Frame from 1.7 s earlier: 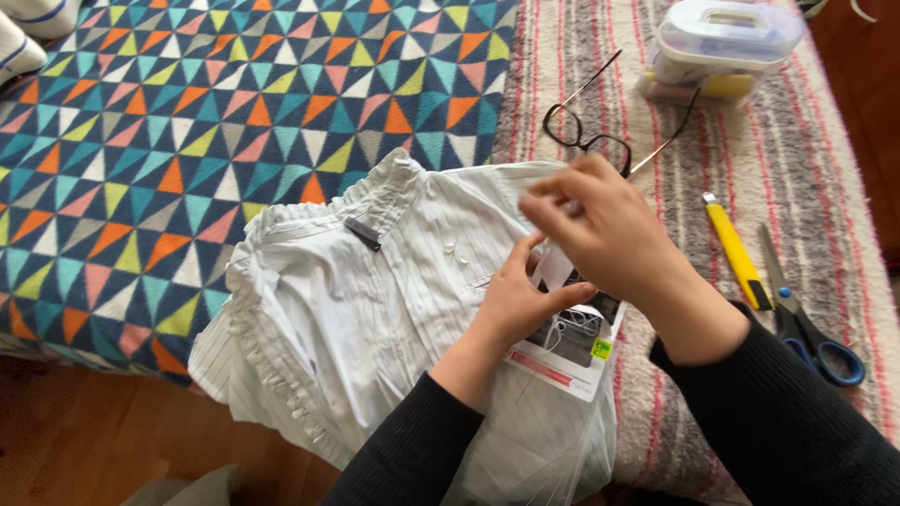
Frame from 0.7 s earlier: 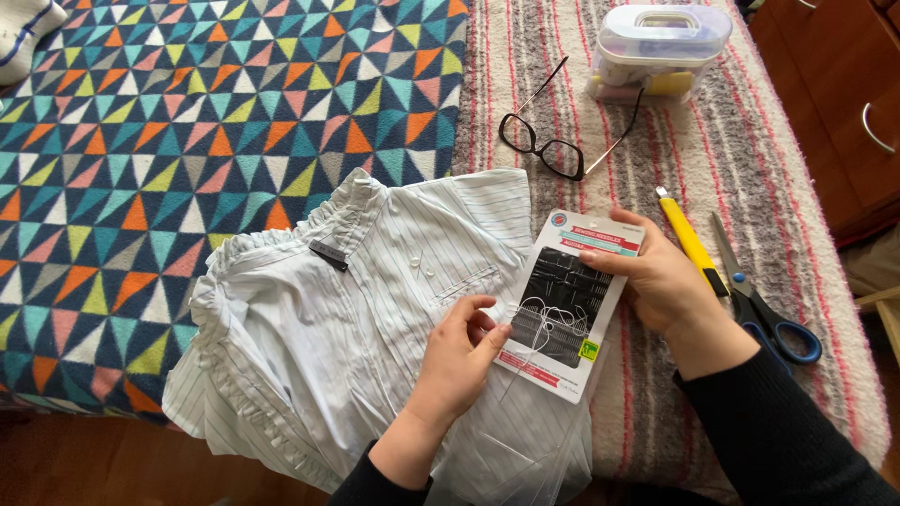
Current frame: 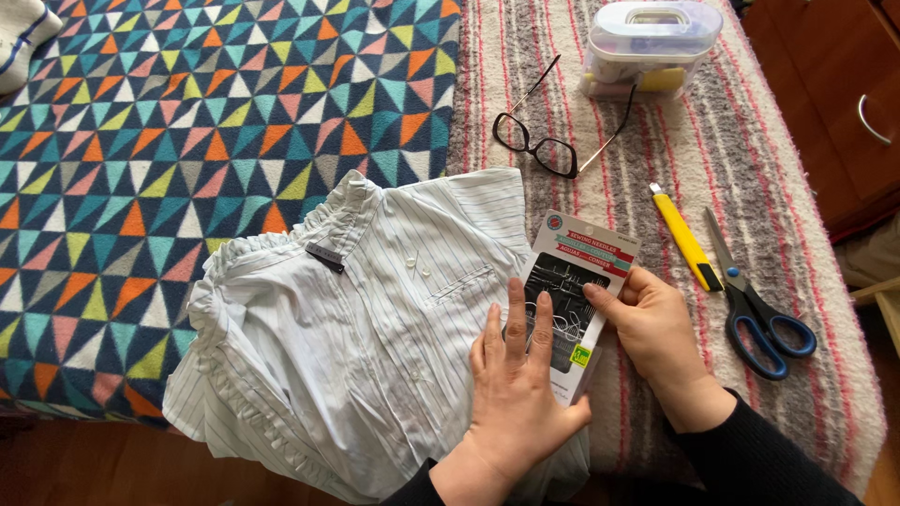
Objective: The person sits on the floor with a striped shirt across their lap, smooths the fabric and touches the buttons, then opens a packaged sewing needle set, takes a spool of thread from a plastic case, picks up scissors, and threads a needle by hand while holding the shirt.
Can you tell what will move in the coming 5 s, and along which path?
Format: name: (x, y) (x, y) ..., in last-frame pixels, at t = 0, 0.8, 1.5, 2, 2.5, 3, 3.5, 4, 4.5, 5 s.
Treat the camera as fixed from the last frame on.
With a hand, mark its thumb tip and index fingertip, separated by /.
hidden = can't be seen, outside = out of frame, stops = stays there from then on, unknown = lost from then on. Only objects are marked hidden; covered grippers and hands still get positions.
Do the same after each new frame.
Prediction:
sewing needle pack in clear sleeve: (565, 305) (568, 313) (569, 370) (546, 355) (557, 336) (558, 306) (553, 312) (531, 339) (526, 348) (524, 352)
left hand: (581, 397)/(538, 294) (585, 407)/(537, 321) (540, 440)/(546, 353) (534, 437)/(522, 325) (536, 418)/(527, 321) (543, 398)/(526, 303) (541, 345)/(517, 321) (546, 328)/(528, 305) stops
right hand: (591, 288)/(586, 269) (595, 306)/(591, 286) (617, 429)/(555, 352) (567, 376)/(528, 323) (591, 311)/(588, 228) (592, 290)/(583, 288) (582, 297)/(571, 291) (561, 319)/(552, 317) (575, 289)/(564, 301) (566, 294)/(557, 303)

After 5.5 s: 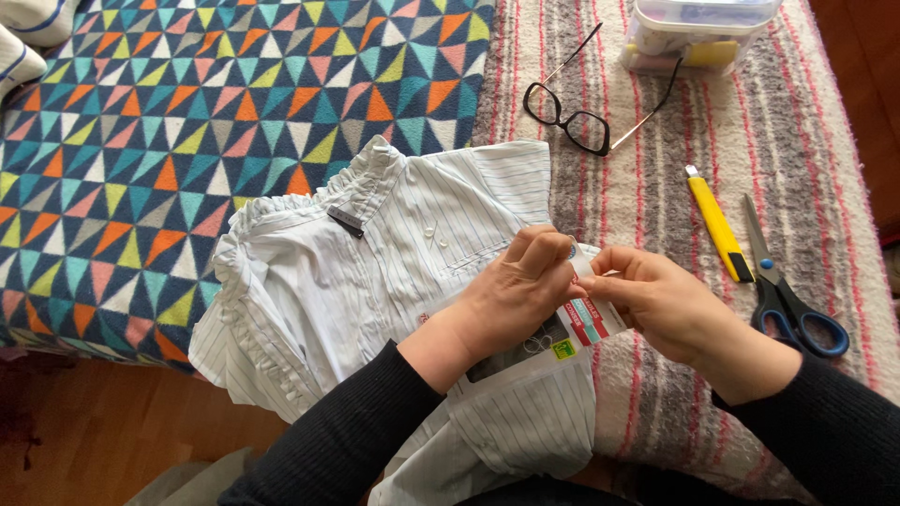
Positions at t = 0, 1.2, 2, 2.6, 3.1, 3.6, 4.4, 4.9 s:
sewing needle pack in clear sleeve: (548, 329) (535, 308) (524, 320) (523, 325) (579, 234) (676, 228) (673, 199) (673, 199)
clear plastic sewing box with handle: (696, 32) (696, 32) (696, 32) (696, 32) (696, 32) (696, 32) (680, 1) outside
yellow utility knife: (717, 224) (717, 224) (717, 224) (717, 224) (717, 224) (767, 182) (742, 209) (742, 209)
left hand: (580, 300)/(555, 283) (547, 294)/(544, 246) (437, 301)/(443, 300) (444, 295)/(450, 295) (534, 284)/(527, 252) (604, 277)/(607, 244) (668, 304)/(663, 247) (664, 309)/(662, 260)
right hand: (582, 275)/(583, 283) (590, 289)/(564, 300) (605, 285)/(608, 283) (601, 300)/(596, 301) (694, 244)/(695, 219) (716, 245)/(730, 205) (678, 51)/outside (730, 50)/outside

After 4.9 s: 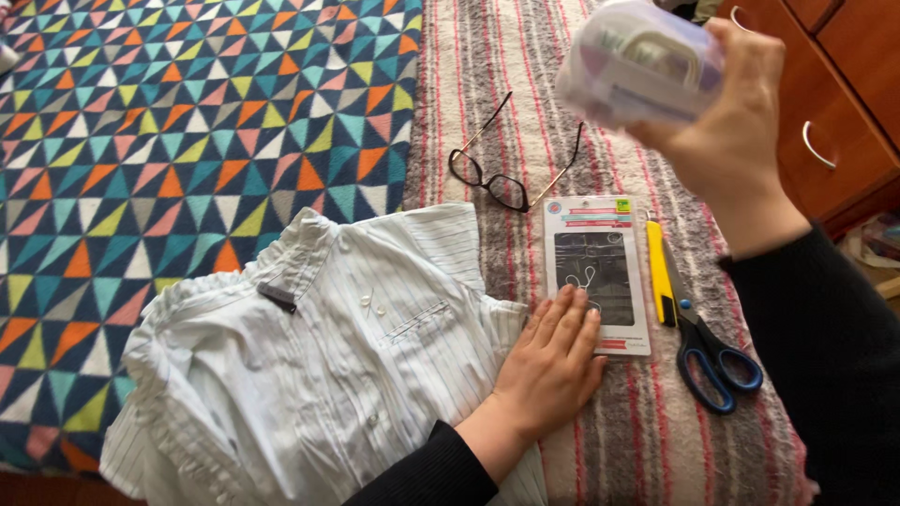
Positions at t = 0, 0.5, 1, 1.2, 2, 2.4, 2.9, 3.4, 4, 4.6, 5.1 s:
clear plastic sewing box with handle: (641, 70) (477, 363) (455, 328) (449, 334) (482, 350) (474, 349) (477, 345) (482, 339) (480, 344) (488, 344) (587, 189)
white and green thread spool: hidden hidden hidden hidden (459, 327) (438, 334) (466, 279) (492, 295) (524, 315) (553, 290) (683, 149)
left hand: (600, 358)/(594, 311) (482, 409)/(416, 326) (458, 367)/(422, 294) (450, 348)/(425, 283) (477, 401)/(402, 299) (476, 405)/(404, 295) (475, 401)/(405, 292) (473, 396)/(367, 299) (478, 395)/(443, 312) (475, 392)/(446, 318) (503, 385)/(442, 290)
right hand: (627, 125)/(711, 39) (510, 389)/(491, 291) (480, 370)/(455, 342) (476, 348)/(453, 321) (493, 255)/(490, 240) (457, 348)/(445, 326) (479, 294)/(468, 272) (554, 224)/(532, 212) (489, 396)/(484, 324) (513, 392)/(508, 296) (613, 249)/(650, 164)

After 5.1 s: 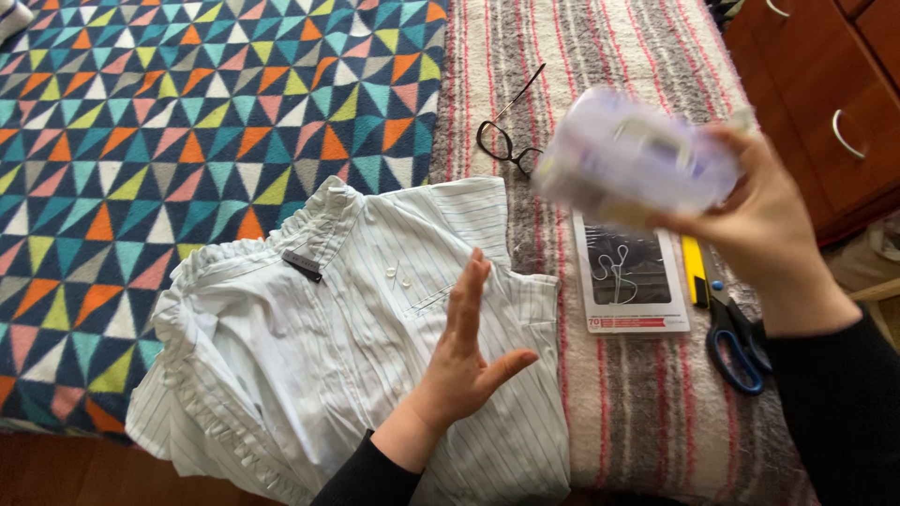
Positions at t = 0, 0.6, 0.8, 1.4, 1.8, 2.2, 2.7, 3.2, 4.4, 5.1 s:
clear plastic sewing box with handle: (633, 162) (667, 89) stops
white and green thread spool: (737, 122) (814, 51) (682, 156) (470, 316) (468, 317) (466, 320) (469, 333) (473, 339) (481, 323) (475, 319)
left hand: (535, 360)/(477, 263) (542, 366)/(537, 315) (476, 316)/(478, 306) (455, 319)/(468, 311) (447, 324)/(460, 309) (451, 334)/(440, 300) (449, 334)/(452, 331) (439, 337)/(442, 315) (486, 334)/(478, 314) (449, 308)/(437, 305)
right hand: (655, 226)/(698, 138) (703, 69)/(794, 20) (652, 215)/(665, 165) (486, 335)/(483, 297) (489, 332)/(478, 312) (493, 325)/(480, 314) (490, 322)/(478, 323) (495, 315)/(481, 323) (498, 307)/(488, 315) (504, 303)/(490, 307)

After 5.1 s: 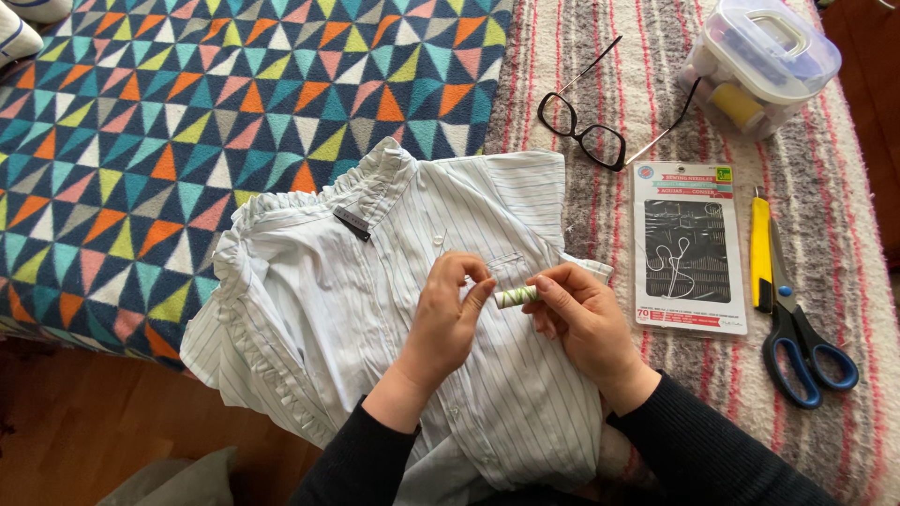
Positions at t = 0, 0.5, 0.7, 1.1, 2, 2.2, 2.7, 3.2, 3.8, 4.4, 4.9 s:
white and green thread spool: (516, 297) (518, 295) (519, 290) (535, 269) (619, 249) (593, 261) (527, 281) (596, 266) (590, 271) (529, 295) (584, 272)
left hand: (493, 282)/(482, 277) (515, 321)/(500, 257) (499, 303)/(494, 297) (460, 279)/(465, 287) (359, 282)/(351, 263) (326, 273)/(330, 257) (524, 327)/(496, 256) (391, 272)/(405, 295) (307, 276)/(292, 256) (531, 319)/(520, 288) (378, 285)/(388, 308)
right hand: (549, 283)/(533, 286) (551, 280)/(533, 285) (552, 280)/(537, 280) (559, 281)/(552, 263) (657, 258)/(654, 243) (629, 269)/(626, 254) (569, 294)/(564, 270) (637, 269)/(629, 258) (630, 276)/(623, 261) (569, 300)/(560, 283) (621, 273)/(614, 260)

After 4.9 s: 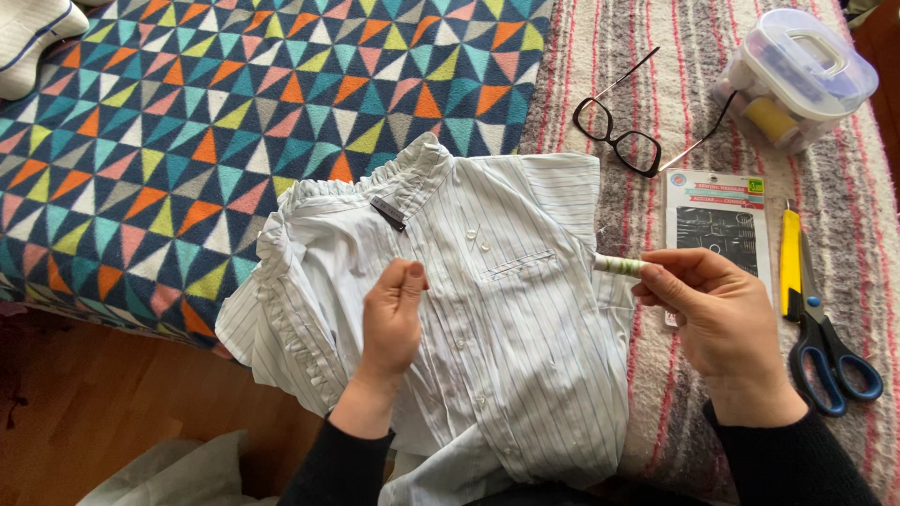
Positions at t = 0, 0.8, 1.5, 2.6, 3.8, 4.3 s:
white and green thread spool: (620, 266) (610, 272) (589, 283) (592, 253) (579, 289) (579, 289)
left hand: (417, 266)/(424, 290) (341, 282)/(291, 248) (532, 283)/(525, 289) (578, 294)/(559, 271) (518, 298)/(500, 278) (554, 324)/(550, 281)
right hand: (657, 268)/(649, 256) (647, 276)/(641, 264) (622, 287)/(615, 272) (620, 251)/(616, 249) (659, 297)/(669, 278) (825, 366)/(866, 366)

